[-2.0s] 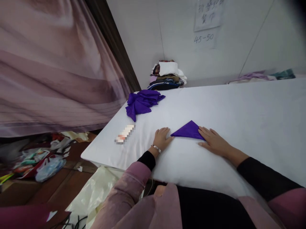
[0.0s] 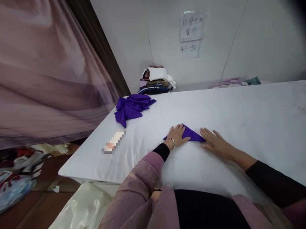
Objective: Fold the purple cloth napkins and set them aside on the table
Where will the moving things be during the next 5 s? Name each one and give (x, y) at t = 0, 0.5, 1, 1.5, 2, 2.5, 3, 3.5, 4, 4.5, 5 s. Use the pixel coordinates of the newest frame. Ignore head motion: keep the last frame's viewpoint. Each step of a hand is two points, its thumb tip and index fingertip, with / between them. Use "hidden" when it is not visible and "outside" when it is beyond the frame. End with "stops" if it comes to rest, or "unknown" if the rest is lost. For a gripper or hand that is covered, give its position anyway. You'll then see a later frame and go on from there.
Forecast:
purple cloth napkin folded into a triangle: (187, 134) (187, 134) (187, 134) (187, 134) (187, 131) (193, 135) (192, 141) stops
left hand: (191, 138)/(186, 127) (187, 138)/(187, 127) (190, 138)/(186, 127) (184, 129)/(181, 124) (185, 126)/(183, 126) (188, 139)/(189, 141) (193, 150)/(191, 138) (192, 151)/(191, 137) (193, 150)/(191, 139) (193, 150)/(191, 138) (192, 150)/(194, 136)
right hand: (200, 145)/(197, 131) (180, 138)/(179, 125) (196, 150)/(193, 134) (199, 152)/(195, 136) (201, 132)/(197, 124) (199, 132)/(193, 131) (202, 144)/(194, 137) (189, 152)/(186, 136) (195, 145)/(193, 133) (193, 138)/(194, 124) (179, 141)/(179, 130)

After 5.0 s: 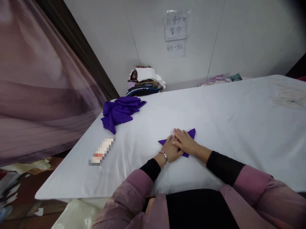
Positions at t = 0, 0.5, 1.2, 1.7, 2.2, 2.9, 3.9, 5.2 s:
left hand: (185, 150)/(186, 136) (169, 148)/(165, 137) (186, 131)/(188, 127) (188, 131)/(190, 131) (193, 135)/(193, 131) (185, 134)/(186, 130) (158, 143)/(161, 142) (182, 155)/(183, 139)
right hand: (172, 143)/(171, 131) (176, 144)/(175, 132) (198, 129)/(196, 127) (193, 130)/(196, 136) (195, 131)/(196, 134) (185, 142)/(185, 128) (183, 144)/(183, 130) (191, 142)/(187, 130)

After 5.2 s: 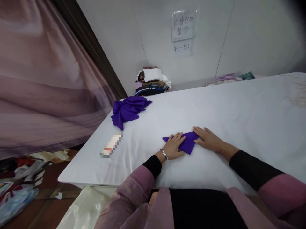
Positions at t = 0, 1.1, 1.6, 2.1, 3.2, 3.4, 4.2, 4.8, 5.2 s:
purple cloth napkin folded into a triangle: (187, 142) (184, 131) stops
left hand: (185, 153)/(186, 137) (178, 131)/(176, 125) (193, 140)/(191, 130) (189, 140)/(191, 131) (167, 141)/(167, 137) (164, 140)/(166, 139) (166, 139)/(168, 137) (163, 140)/(167, 139) (167, 136)/(165, 140)
right hand: (194, 141)/(191, 129) (195, 135)/(201, 138) (198, 134)/(203, 137) (180, 143)/(181, 128) (188, 145)/(188, 132) (189, 145)/(188, 132) (188, 145)/(188, 132) (188, 145)/(187, 132) (188, 145)/(185, 135)

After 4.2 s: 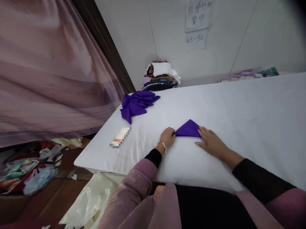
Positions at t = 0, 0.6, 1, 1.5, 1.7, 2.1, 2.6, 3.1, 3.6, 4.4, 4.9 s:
left hand: (173, 135)/(176, 133) (170, 136)/(174, 135) (175, 132)/(172, 136) (188, 130)/(182, 120) (180, 131)/(173, 122) (168, 132)/(163, 125) (200, 134)/(198, 124) unknown
right hand: (197, 143)/(197, 130) (196, 143)/(196, 129) (196, 143)/(193, 133) (196, 143)/(193, 133) (196, 143)/(193, 133) (196, 143)/(192, 133) (196, 143)/(194, 130) (220, 128)/(216, 127) (211, 132)/(210, 135) (210, 133)/(213, 138) (199, 141)/(198, 128)

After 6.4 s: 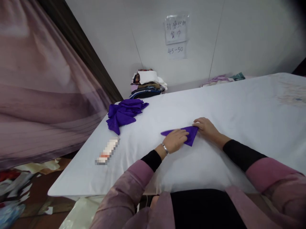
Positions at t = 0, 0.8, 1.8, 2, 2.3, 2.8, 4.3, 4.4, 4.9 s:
purple cloth napkin folded into a triangle: (187, 134) (189, 143) (185, 146) (185, 146) (184, 147) (180, 131) (205, 123) (207, 122) (203, 120)
left hand: (183, 140)/(188, 141) (191, 140)/(191, 136) (192, 142)/(194, 134) (188, 140)/(192, 134) (186, 138)/(187, 136) (179, 122)/(179, 124) (195, 132)/(193, 129) (195, 131)/(193, 129) (189, 130)/(187, 128)
right hand: (196, 128)/(192, 127) (200, 134)/(197, 130) (191, 143)/(189, 129) (191, 142)/(189, 129) (191, 140)/(190, 127) (198, 138)/(200, 130) (208, 126)/(207, 125) (209, 125)/(209, 124) (207, 123)/(205, 122)

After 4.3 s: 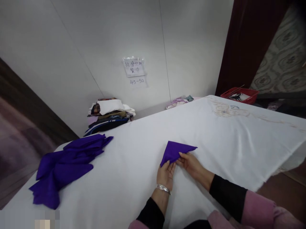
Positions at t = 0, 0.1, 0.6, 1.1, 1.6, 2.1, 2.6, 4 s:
purple cloth napkin folded into a triangle: (175, 151) (177, 150) (173, 148) (160, 161) stops
left hand: (170, 162)/(167, 160) (170, 162)/(167, 160) (163, 162)/(162, 160) (143, 174)/(144, 169) (143, 174)/(143, 164) (143, 174)/(148, 167) stops
right hand: (179, 153)/(179, 152) (180, 152)/(180, 150) (178, 151)/(176, 149) (183, 163)/(181, 159) (179, 162)/(176, 162) (181, 161)/(177, 161) (180, 160)/(176, 160) (183, 163)/(178, 162)

